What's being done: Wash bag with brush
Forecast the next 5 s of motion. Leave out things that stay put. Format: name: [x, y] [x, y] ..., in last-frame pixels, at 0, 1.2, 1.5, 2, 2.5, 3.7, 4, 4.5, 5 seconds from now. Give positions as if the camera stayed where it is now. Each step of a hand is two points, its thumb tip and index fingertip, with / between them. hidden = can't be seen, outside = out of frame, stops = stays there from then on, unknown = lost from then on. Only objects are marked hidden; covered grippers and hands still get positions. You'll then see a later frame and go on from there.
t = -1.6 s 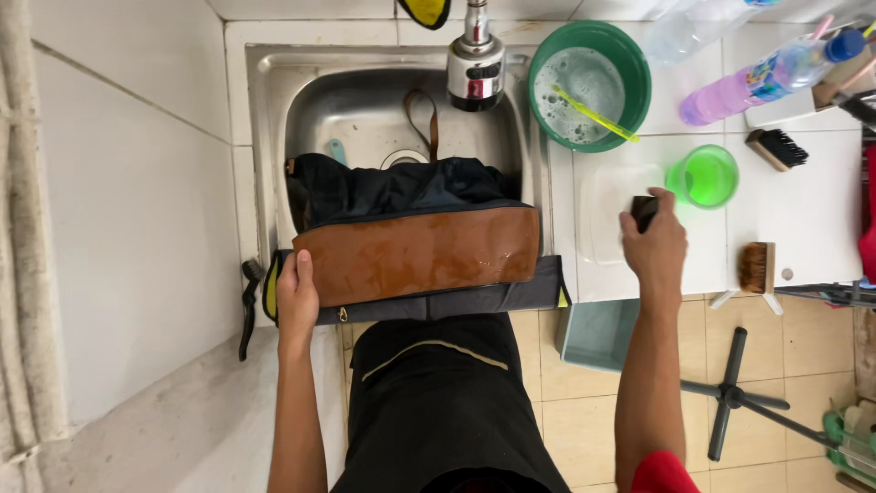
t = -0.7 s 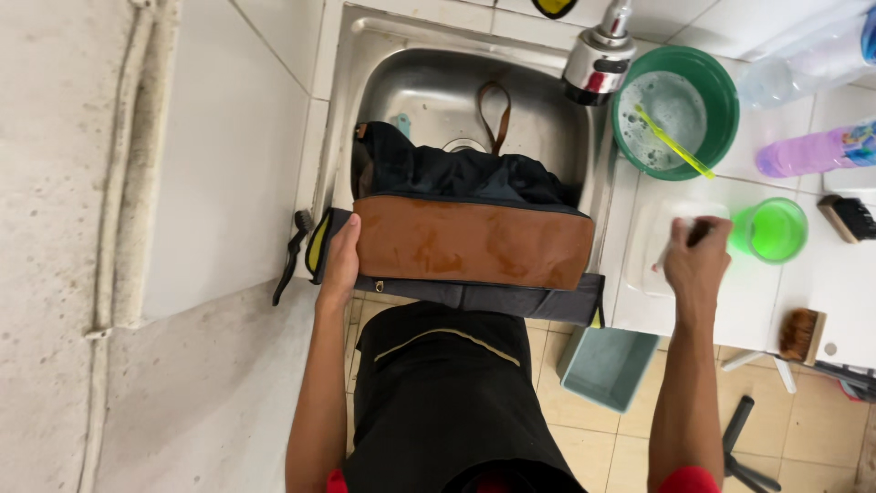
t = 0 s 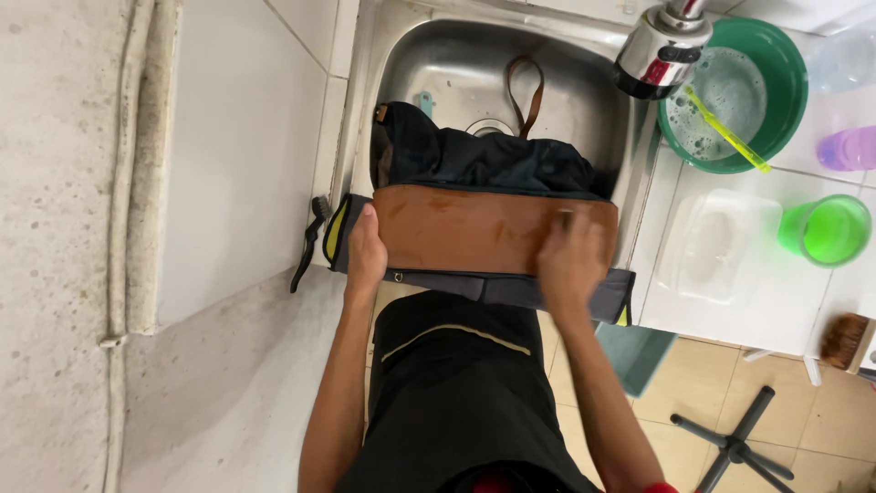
dark scrub brush with white bristles: [565, 226] [558, 193] [403, 226] [364, 217] [358, 224] [395, 178] [392, 200] [394, 186] [397, 189]
left hand: [370, 209]/[379, 202] [368, 215]/[383, 203] [365, 211]/[373, 198] [367, 213]/[378, 210] [364, 213]/[369, 201] [347, 208]/[385, 197] [368, 207]/[381, 206] stops
right hand: [556, 226]/[583, 211] [550, 195]/[568, 179] [394, 232]/[396, 205] [364, 221]/[367, 200] [412, 220]/[417, 198] [390, 181]/[394, 163] [385, 202]/[386, 185] [390, 190]/[393, 177] [393, 198]/[401, 180]

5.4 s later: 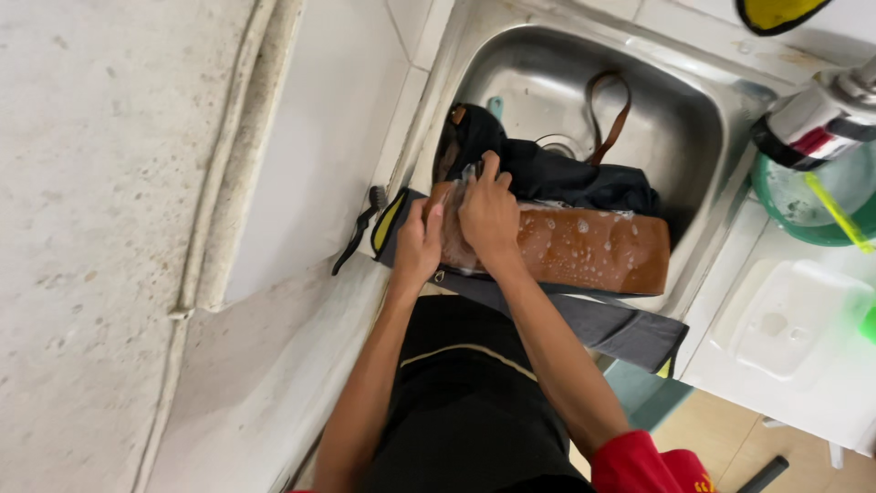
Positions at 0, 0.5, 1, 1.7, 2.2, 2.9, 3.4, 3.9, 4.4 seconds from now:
black and brown bag: [552, 215] [556, 211] [560, 209] [545, 212] [556, 215] [544, 216] [537, 213] [542, 214] [628, 213]
dark scrub brush with white bristles: [475, 175] [487, 244] [513, 211] [551, 224] [596, 253] [616, 262] [655, 201] [639, 227] [659, 318]
left hand: [441, 207]/[444, 206] [445, 209]/[444, 204] [454, 217]/[446, 207] [454, 217]/[446, 208] [450, 217]/[446, 207] [448, 219]/[438, 208] [450, 220]/[441, 209] [458, 224]/[443, 206] [634, 107]/[632, 84]
right hand: [473, 181]/[485, 163] [483, 246]/[498, 232] [507, 215]/[521, 201] [547, 227]/[564, 211] [582, 261]/[597, 240] [605, 277]/[609, 256] [642, 212]/[652, 197] [623, 240]/[636, 228] [658, 318]/[661, 289]

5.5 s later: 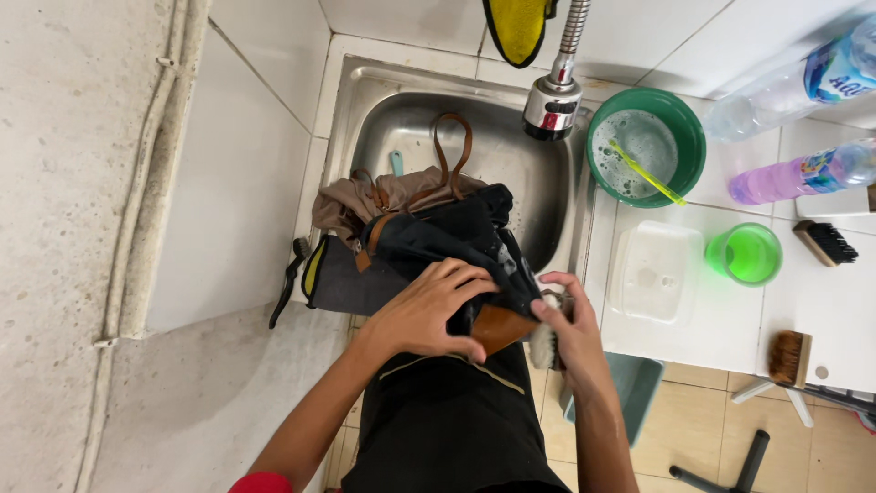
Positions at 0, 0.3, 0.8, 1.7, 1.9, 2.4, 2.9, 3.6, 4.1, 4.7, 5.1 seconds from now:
black and brown bag: [438, 244] [448, 230] [440, 232] [440, 246] [446, 255] [434, 235] [430, 236] [422, 226] [432, 226] [433, 229] [436, 233]
dark scrub brush with white bristles: [550, 333] [663, 275] [528, 309] [674, 275] [689, 273] [520, 303] [511, 283] [455, 312] [463, 321] [506, 318] [558, 303]
left hand: [482, 368]/[496, 290] [509, 303]/[505, 259] [516, 313]/[509, 262] [493, 327]/[483, 311] [447, 344]/[462, 331] [524, 321]/[480, 292] [477, 280]/[464, 290] [474, 258]/[460, 274] [487, 273]/[463, 286] [497, 299]/[477, 302] [464, 286]/[450, 293]
right hand: [542, 302]/[548, 281] [643, 278]/[672, 259] [513, 327]/[518, 281] [658, 271]/[686, 252] [672, 270]/[705, 259] [504, 320]/[509, 276] [487, 296]/[492, 256] [428, 335]/[415, 338] [432, 350]/[416, 344] [478, 331]/[481, 298] [530, 311]/[542, 275]

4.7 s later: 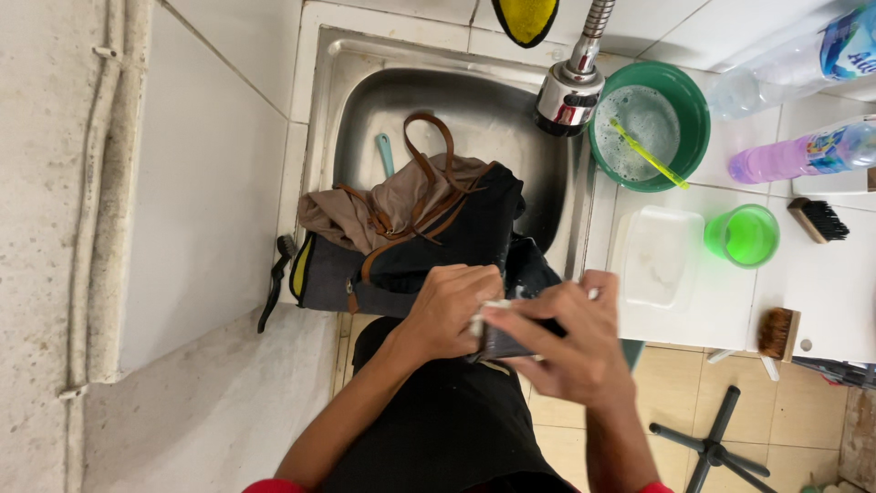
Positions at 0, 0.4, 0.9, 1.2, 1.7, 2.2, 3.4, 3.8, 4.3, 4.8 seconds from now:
black and brown bag: [435, 233] [439, 237] [436, 234] [433, 235] [430, 235] [438, 238] [497, 233] [428, 281] [413, 270] [421, 251]
dark scrub brush with white bristles: [520, 333] [575, 313] [530, 298] [526, 277] [491, 313] [458, 331] [563, 255] [546, 214] [518, 242] [669, 254]
left hand: [509, 309]/[486, 311] [470, 293]/[457, 303] [482, 281]/[470, 300] [466, 267]/[448, 287] [466, 283]/[462, 271] [480, 308]/[445, 327] [492, 257]/[489, 254] [293, 349]/[285, 363] [529, 239]/[450, 200] [417, 241]/[414, 237]
right hand: [490, 344]/[493, 312] [544, 322]/[557, 283] [510, 316]/[498, 268] [502, 298]/[488, 287] [454, 336]/[448, 346] [422, 357]/[401, 341] [540, 249]/[544, 234] [528, 215]/[519, 194] [497, 239]/[506, 224] [659, 250]/[680, 246]

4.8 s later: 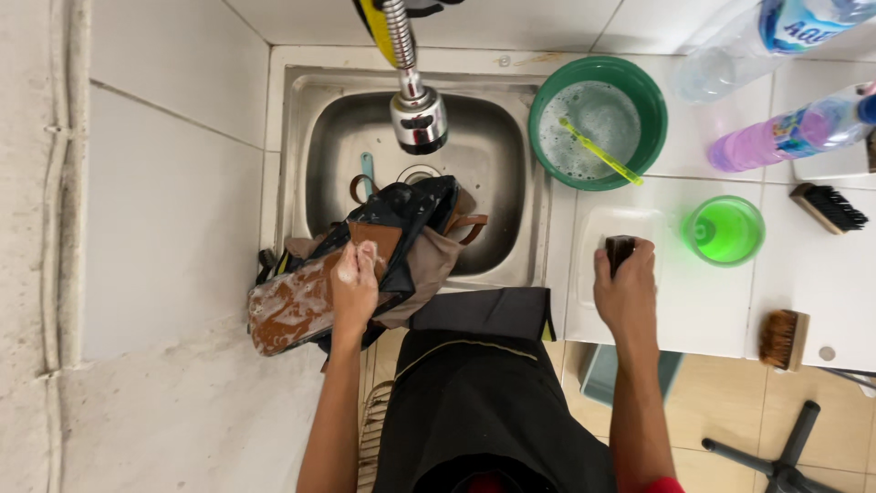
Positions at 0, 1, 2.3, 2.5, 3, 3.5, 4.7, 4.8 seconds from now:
black and brown bag: [370, 260] [349, 272] [336, 278] [345, 273] [343, 274] [344, 273] [340, 277] [347, 274]
dark scrub brush with white bristles: [619, 255] [374, 262] [361, 231] [390, 270] [408, 233] [413, 235] [365, 237] [389, 279]
left hand: [361, 252]/[366, 248] [405, 267]/[386, 243] [392, 270]/[384, 243] [390, 264]/[393, 254] [384, 260]/[399, 263] [384, 257]/[400, 262] [397, 267]/[389, 250] [396, 273]/[396, 257]
right hand: [605, 251]/[632, 246] [362, 269]/[371, 244] [343, 233]/[351, 210] [374, 277]/[378, 254] [393, 233]/[400, 211] [394, 233]/[404, 213] [349, 239]/[357, 218] [371, 282]/[372, 258]

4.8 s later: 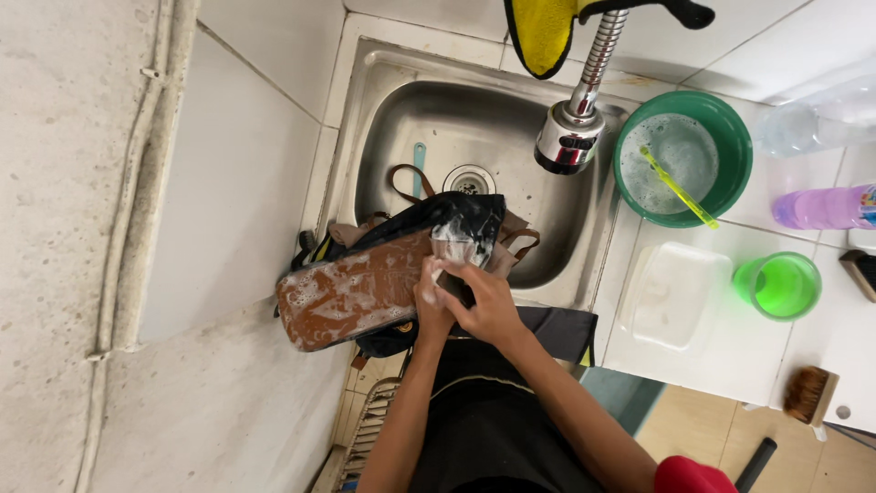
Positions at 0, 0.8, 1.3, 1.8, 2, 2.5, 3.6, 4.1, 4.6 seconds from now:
black and brown bag: [394, 271] [399, 275] [452, 287] [418, 264] [421, 225] [443, 215] [448, 242] [451, 247] [453, 239]
dark scrub brush with white bristles: [454, 288] [553, 271] [652, 217] [503, 351] [462, 344] [575, 268] [672, 294] [678, 291] [358, 249]
left hand: [447, 277]/[449, 261] [332, 352]/[318, 307] [321, 325]/[333, 343] [321, 268]/[331, 291] [354, 216]/[364, 260] [356, 332]/[357, 351] [355, 312]/[371, 305] [367, 313]/[371, 337] [375, 323]/[388, 319]
right hand: [436, 288]/[438, 262] [528, 266]/[544, 255] [613, 189]/[634, 183] [466, 353]/[470, 328] [458, 304]/[436, 320] [556, 250]/[576, 236] [662, 308]/[677, 278] [666, 288]/[683, 270] [355, 258]/[355, 239]

